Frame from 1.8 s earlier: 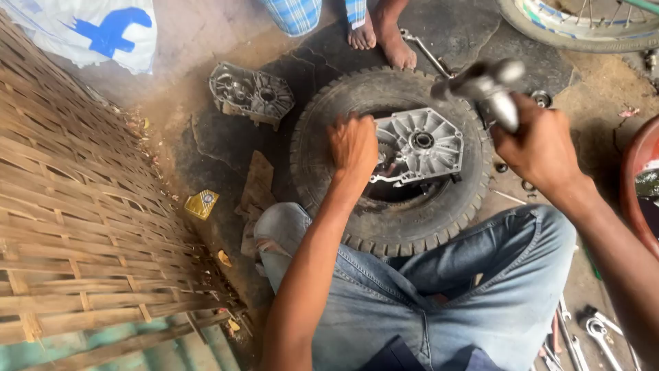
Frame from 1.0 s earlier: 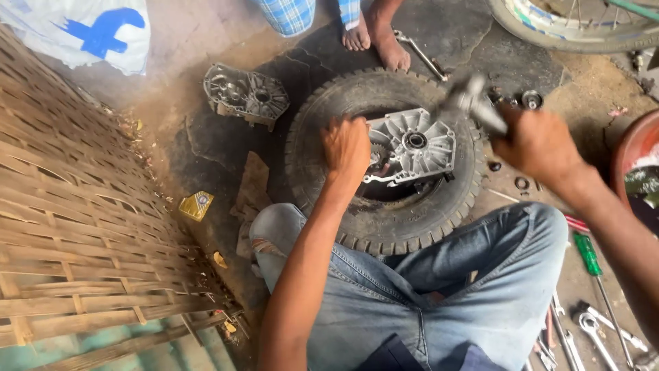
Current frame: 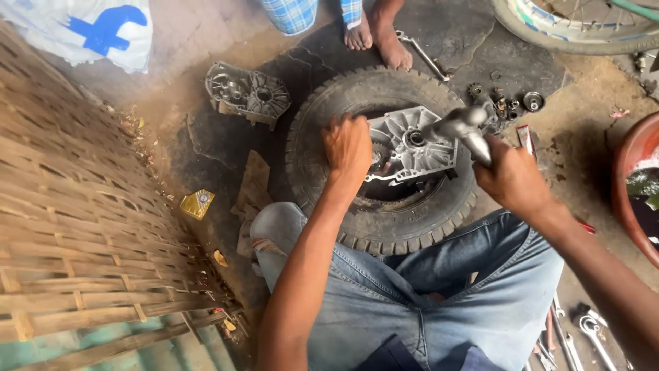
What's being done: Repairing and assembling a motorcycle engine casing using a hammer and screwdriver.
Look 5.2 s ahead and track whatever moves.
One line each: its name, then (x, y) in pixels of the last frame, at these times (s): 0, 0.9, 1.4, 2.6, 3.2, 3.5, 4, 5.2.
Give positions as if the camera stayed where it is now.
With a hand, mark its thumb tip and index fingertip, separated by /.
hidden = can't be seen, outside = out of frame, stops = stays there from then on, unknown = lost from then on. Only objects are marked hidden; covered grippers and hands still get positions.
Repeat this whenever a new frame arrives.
steel ball-peen hammer: (476, 144) (521, 110) (466, 154) (467, 121) (479, 117) (478, 155) (541, 78) (543, 83)
left hand: (366, 127)/(363, 127) (364, 132)/(363, 128) (364, 119)/(364, 99) (413, 186)/(378, 117) stops
right hand: (478, 164)/(480, 147) (505, 128)/(504, 116) (473, 170)/(478, 159) (477, 139)/(475, 121) (492, 139)/(487, 114) (484, 172)/(485, 151) (508, 102)/(513, 104) (511, 113)/(509, 120)

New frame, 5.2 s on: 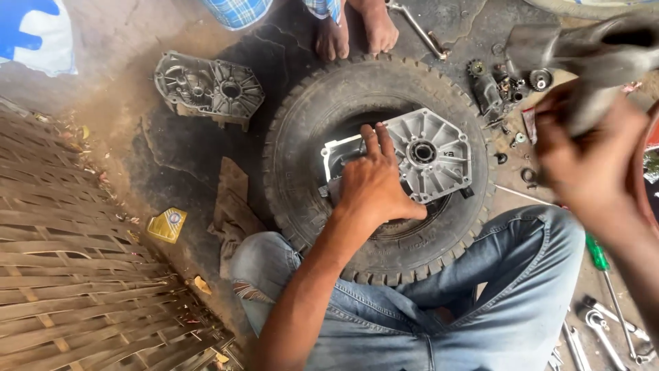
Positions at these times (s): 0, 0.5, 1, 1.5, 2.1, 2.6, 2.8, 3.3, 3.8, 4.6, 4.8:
steel ball-peen hammer: (592, 93) (547, 110) (493, 149) (471, 143) (478, 160) (479, 132) (522, 124) (496, 150) (475, 141) (528, 109) (477, 130)
right hand: (545, 128)/(541, 137) (529, 162)/(530, 135) (516, 176)/(504, 155) (486, 161)/(480, 143) (495, 179)/(492, 162) (485, 156)/(486, 136) (519, 168)/(516, 132) (521, 174)/(514, 158) (493, 162)/(491, 147) (515, 149)/(511, 131) (494, 159)/(493, 150)

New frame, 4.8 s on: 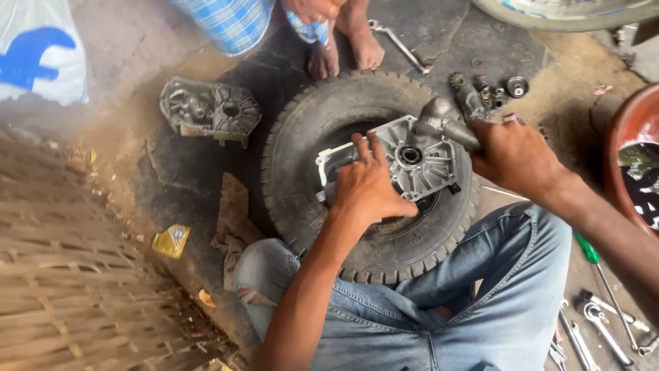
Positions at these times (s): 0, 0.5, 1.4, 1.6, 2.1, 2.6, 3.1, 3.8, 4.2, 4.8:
steel ball-peen hammer: (460, 134) (469, 162) (482, 133) (469, 164) (478, 145) (514, 111) (491, 112) (481, 156) (492, 136) (490, 113)
right hand: (478, 160)/(477, 152) (489, 178)/(489, 158) (493, 166)/(484, 144) (490, 178)/(494, 160) (480, 153)/(481, 134) (490, 139)/(483, 127) (478, 150)/(479, 134) (498, 158)/(503, 138) (494, 174)/(491, 151) (484, 147)/(481, 131)

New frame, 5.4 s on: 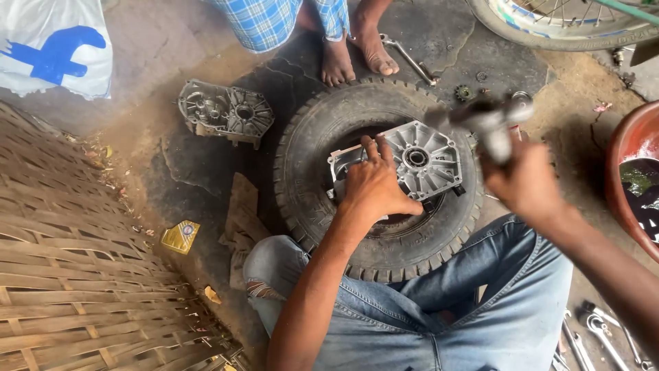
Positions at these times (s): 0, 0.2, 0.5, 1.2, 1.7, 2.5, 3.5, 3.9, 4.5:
steel ball-peen hammer: (494, 136) (462, 148) (490, 122) (470, 149) (468, 146) (460, 146) (498, 222) stops
left hand: (414, 210)/(373, 135) (413, 213)/(373, 137) (415, 211)/(373, 136) (415, 208)/(373, 133) (416, 209)/(375, 134) (418, 212)/(374, 133) (439, 199)/(422, 146) (431, 194)/(419, 136) (428, 199)/(424, 155)
right hand: (485, 157)/(482, 145) (472, 167)/(470, 153) (481, 152)/(482, 136) (486, 175)/(490, 162) (473, 166)/(473, 150) (477, 168)/(474, 147) (479, 231)/(481, 225) stops

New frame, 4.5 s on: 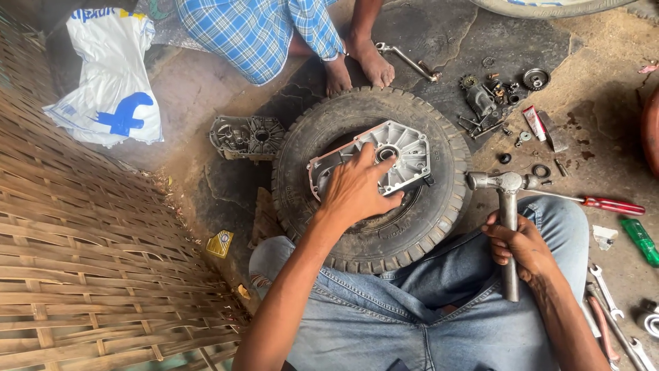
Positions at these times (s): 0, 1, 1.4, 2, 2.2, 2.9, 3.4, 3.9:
steel ball-peen hammer: (509, 218) (469, 157) (443, 127) (431, 147) (423, 144) (409, 114) (434, 135) (414, 134)
left hand: (400, 199)/(393, 158) (401, 201)/(350, 142) (400, 198)/(349, 138) (398, 198)/(350, 137) (398, 195)/(350, 138) stops
right hand: (487, 230)/(490, 223) (471, 178)/(476, 163) (466, 150)/(465, 128) (460, 166)/(458, 152) (458, 162)/(452, 143) (437, 134)/(429, 113) (464, 162)/(468, 151) (444, 155)/(438, 135)

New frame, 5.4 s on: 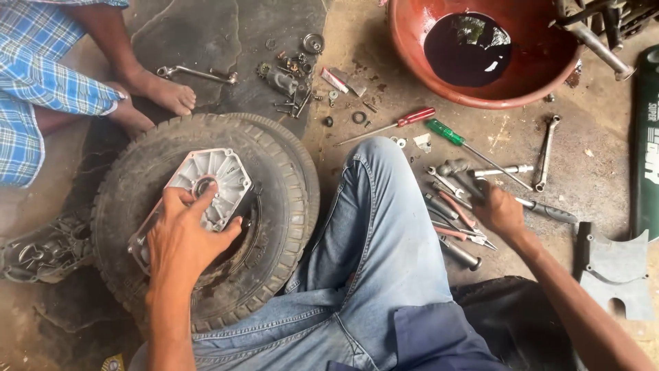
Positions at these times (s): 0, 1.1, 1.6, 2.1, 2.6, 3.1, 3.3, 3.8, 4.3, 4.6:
silver engine casing half with bearing: (193, 211) (211, 198) (211, 199) (216, 197) (218, 198) (213, 199) (213, 198) (212, 200) (210, 201) (202, 207)
left hand: (239, 225)/(214, 189) (252, 222)/(213, 177) (253, 220)/(214, 177) (228, 184)/(226, 185) (229, 185)/(226, 182) (237, 200)/(220, 192) (244, 195)/(215, 179) (240, 196)/(217, 179) (177, 196)/(156, 194) (191, 197)/(172, 188)
right hand: (477, 199)/(478, 184) (376, 148)/(369, 138) (347, 162)/(339, 154) (347, 169)/(337, 160) (345, 172)/(335, 163) (346, 171)/(336, 162) (345, 171)/(334, 162) (345, 172)/(334, 164) (266, 186)/(251, 172) (212, 191)/(219, 183)

